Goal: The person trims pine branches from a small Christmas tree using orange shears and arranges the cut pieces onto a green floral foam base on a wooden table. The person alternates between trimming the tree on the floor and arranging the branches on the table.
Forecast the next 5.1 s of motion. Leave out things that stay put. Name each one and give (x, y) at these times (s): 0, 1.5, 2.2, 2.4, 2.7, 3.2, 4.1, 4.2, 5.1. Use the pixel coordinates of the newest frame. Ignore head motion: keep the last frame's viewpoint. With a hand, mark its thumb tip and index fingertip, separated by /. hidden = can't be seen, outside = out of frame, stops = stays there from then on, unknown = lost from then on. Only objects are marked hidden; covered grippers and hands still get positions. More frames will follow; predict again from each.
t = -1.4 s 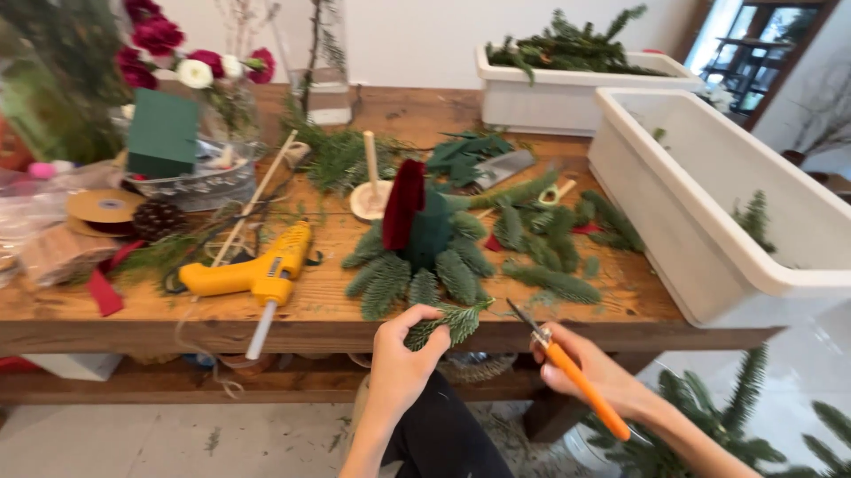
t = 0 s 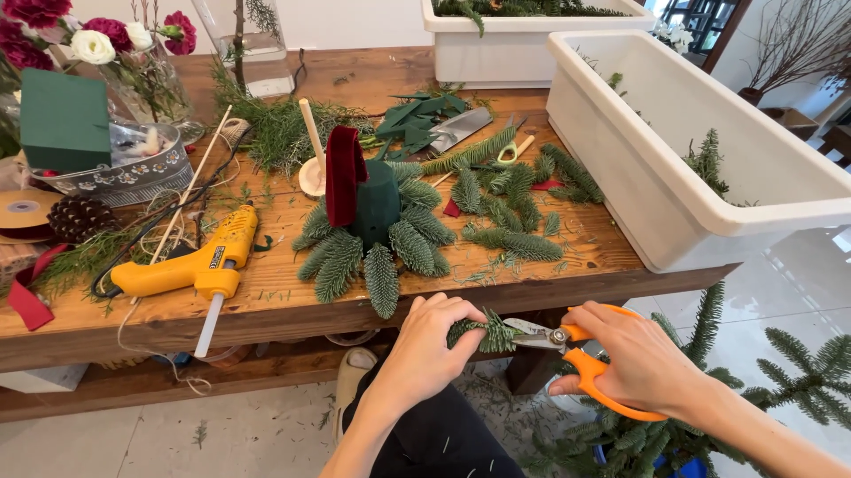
orange-handled shears: (582, 353) (601, 375) (553, 198) (544, 195) stops
small fir sprig: (487, 332) (497, 334) (289, 262) (282, 257) (304, 245) (320, 240) (323, 235) (322, 234) (329, 227)
left hand: (482, 330)/(484, 332) (490, 328)/(496, 332) (307, 260)/(299, 251) (297, 255)/(295, 247) (321, 246)/(311, 243) (332, 243)/(329, 240) (333, 238)/(333, 238) (335, 235)/(335, 234) (347, 223)/(345, 214)
right hand: (547, 391)/(575, 340) (574, 386)/(595, 386) (548, 208)/(569, 168) (409, 186)/(400, 106) (336, 173)/(338, 160) (347, 168)/(320, 102) (338, 133)/(330, 172) (336, 132)/(330, 175) (335, 132)/(337, 182)

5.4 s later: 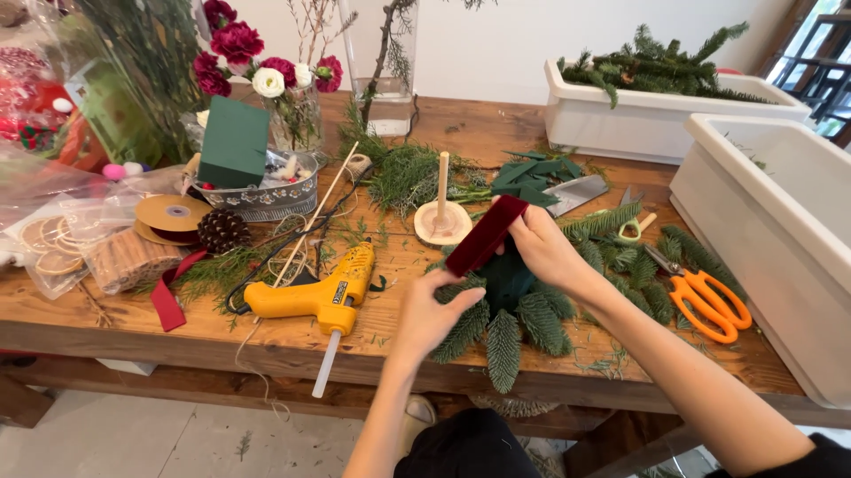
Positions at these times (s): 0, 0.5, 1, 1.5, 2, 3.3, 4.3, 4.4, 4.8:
orange-handled shears: (695, 293) (695, 293) (695, 293) (695, 293) (695, 293) (697, 299) outside outside outside
short fir cutting: hidden hidden hidden hidden hidden (584, 266) (584, 266) (584, 266) (628, 235)
dark red velvet ribbon: (485, 235) (487, 235) (496, 236) (494, 235) (493, 232) (523, 212) stops
left hand: (484, 293)/(472, 283) (425, 305)/(433, 295) (489, 299)/(481, 288) (476, 293)/(478, 281) (476, 289)/(479, 284) (449, 319)/(456, 308) (664, 326)/(676, 319) (687, 297)/(687, 288) (689, 251)/(638, 235)
right hand: (500, 199)/(491, 249) (523, 209)/(498, 194) (515, 219)/(491, 203) (511, 218)/(490, 202) (511, 219)/(491, 199) (707, 291)/(705, 277) outside/(835, 475) outside outside

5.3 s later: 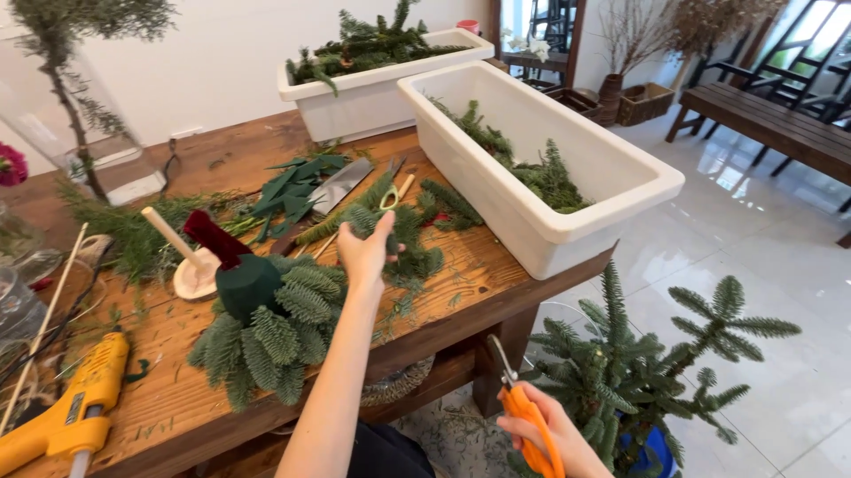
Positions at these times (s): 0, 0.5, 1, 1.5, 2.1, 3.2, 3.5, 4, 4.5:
orange-handled shears: (524, 414) (589, 456) outside outside outside outside outside outside outside
short fir cutting: (370, 226) (373, 219) (378, 229) (371, 249) (371, 249) hidden hidden hidden hidden
long fir branch: hidden hidden (606, 454) (606, 454) (606, 454) (606, 454) (741, 451) (699, 459) (737, 426)
left hand: (391, 214)/(342, 222) (387, 213)/(381, 216) (386, 224)/(379, 229) (500, 319)/(508, 319) (487, 225)/(492, 221) outside outside outside outside/(587, 475)
right hand: (496, 415)/(494, 404) (574, 456)/(570, 436) (588, 476)/(590, 473) outside (672, 464)/(679, 462) outside outside outside outside

